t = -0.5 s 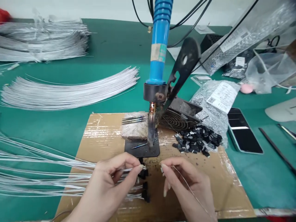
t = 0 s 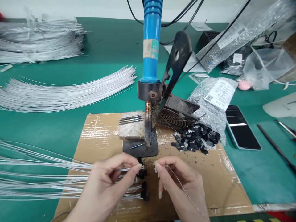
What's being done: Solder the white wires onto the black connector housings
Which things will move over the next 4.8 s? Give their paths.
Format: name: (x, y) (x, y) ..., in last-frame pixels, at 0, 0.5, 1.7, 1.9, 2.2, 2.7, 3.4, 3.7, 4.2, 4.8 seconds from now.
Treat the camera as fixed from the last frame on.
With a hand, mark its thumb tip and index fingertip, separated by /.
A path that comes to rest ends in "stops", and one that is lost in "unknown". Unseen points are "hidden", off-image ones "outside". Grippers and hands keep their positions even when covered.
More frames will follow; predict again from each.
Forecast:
small bunch of white wires: (72, 164) (74, 165) (76, 165) (76, 164) (76, 164) (76, 165) (76, 163) (76, 161) (77, 158) (75, 155)
black connector housing: (155, 168) (149, 167) (145, 167) (145, 167) (145, 168) (146, 164) (146, 158) (146, 155) (146, 153) (146, 151)
thin solder wire: (182, 187) (178, 190) (176, 191) (175, 190) (176, 190) (176, 189) (175, 188) (174, 188) (175, 185) (174, 183)
left hand: (141, 166)/(141, 174) (142, 167)/(142, 177) (143, 168)/(143, 178) (145, 168)/(144, 178) (144, 168)/(144, 177) (143, 163)/(142, 171) (144, 157)/(145, 165) (144, 156)/(146, 163) (144, 150)/(146, 157) (145, 150)/(147, 155)
right hand: (156, 163)/(155, 170) (151, 164)/(148, 167) (148, 166)/(146, 173) (148, 166)/(146, 173) (148, 166)/(147, 173) (170, 162)/(155, 152) (163, 166)/(166, 181) (159, 166)/(164, 181) (159, 161)/(165, 176) (161, 159)/(165, 177)

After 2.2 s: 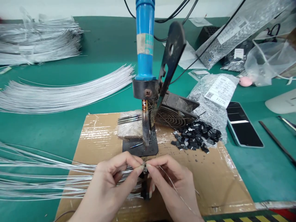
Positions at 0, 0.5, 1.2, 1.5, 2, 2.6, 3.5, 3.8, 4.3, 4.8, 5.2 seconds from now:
small bunch of white wires: (74, 165) (74, 166) (74, 164) (74, 162) (74, 159) (73, 157) (71, 157) stops
black connector housing: (145, 167) (145, 164) (145, 158) (145, 155) (144, 152) stops
thin solder wire: (176, 189) (175, 189) (174, 188) (173, 187) (174, 184) (174, 182) (174, 183) (173, 182) (172, 184) stops
left hand: (144, 167)/(143, 177) (142, 162)/(142, 170) (143, 157)/(144, 164) (143, 155)/(145, 163) (143, 150)/(145, 157) (144, 149)/(146, 155) (142, 149)/(144, 155) stops
right hand: (147, 165)/(146, 172) (170, 162)/(154, 152) (162, 165)/(166, 180) (158, 166)/(163, 181) (159, 160)/(164, 176) (160, 159)/(164, 176) (160, 159)/(164, 176) (159, 160)/(163, 175) (159, 160)/(162, 175) stops

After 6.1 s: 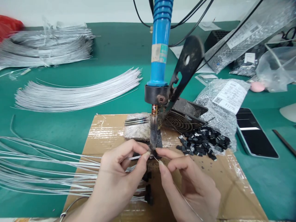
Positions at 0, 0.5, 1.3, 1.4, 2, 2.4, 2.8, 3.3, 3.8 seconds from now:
right hand: (163, 165)/(166, 178) (161, 167)/(164, 177) (163, 167)/(163, 176) stops

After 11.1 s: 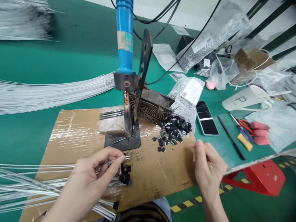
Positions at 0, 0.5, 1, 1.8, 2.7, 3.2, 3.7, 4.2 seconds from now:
thin solder wire: hidden hidden hidden (187, 168) (151, 173) (150, 170) (150, 166) (151, 165)
small bunch of white wires: (55, 167) (65, 165) (67, 165) (54, 167) (48, 165) (50, 164) (46, 164) (47, 164)
pile of black connector housings: (174, 130) (168, 133) (171, 129) stops
left hand: (123, 159)/(123, 163) (122, 159)/(120, 159) (120, 160)/(118, 159) (125, 158)/(125, 164) (123, 157)/(124, 166) (124, 160)/(120, 171) stops
right hand: (199, 145)/(189, 148) (172, 131)/(167, 122) (168, 142)/(163, 133) (185, 156)/(172, 159) (131, 160)/(126, 157) (131, 159)/(126, 164) (131, 161)/(128, 170) (132, 158)/(127, 166)

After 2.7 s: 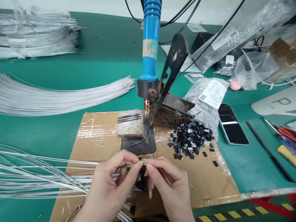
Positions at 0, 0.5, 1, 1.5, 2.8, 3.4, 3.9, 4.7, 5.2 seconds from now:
thin solder wire: (170, 183) (168, 179) (168, 175) (169, 174) (170, 179) (170, 174) (189, 180) (240, 188) (185, 183)
small bunch of white wires: (76, 163) (78, 162) (75, 162) (76, 162) (75, 164) (76, 164) (83, 166) (74, 163) (73, 162)
black connector housing: (144, 163) (145, 164) (145, 166) (145, 164) (143, 163) (144, 163) (138, 159) (140, 161) (142, 160)
left hand: (140, 161)/(140, 170) (140, 164)/(136, 175) (141, 166)/(136, 176) (138, 163)/(137, 175) (138, 163)/(137, 172) (137, 164)/(137, 173) (135, 161)/(131, 162) (135, 162)/(136, 165) (138, 161)/(138, 167)
right hand: (148, 166)/(142, 162) (148, 165)/(142, 169) (148, 167)/(145, 176) (149, 164)/(143, 171) (147, 164)/(144, 170) (148, 163)/(144, 171) (197, 161)/(164, 161) (210, 159)/(212, 159) (159, 158)/(156, 158)

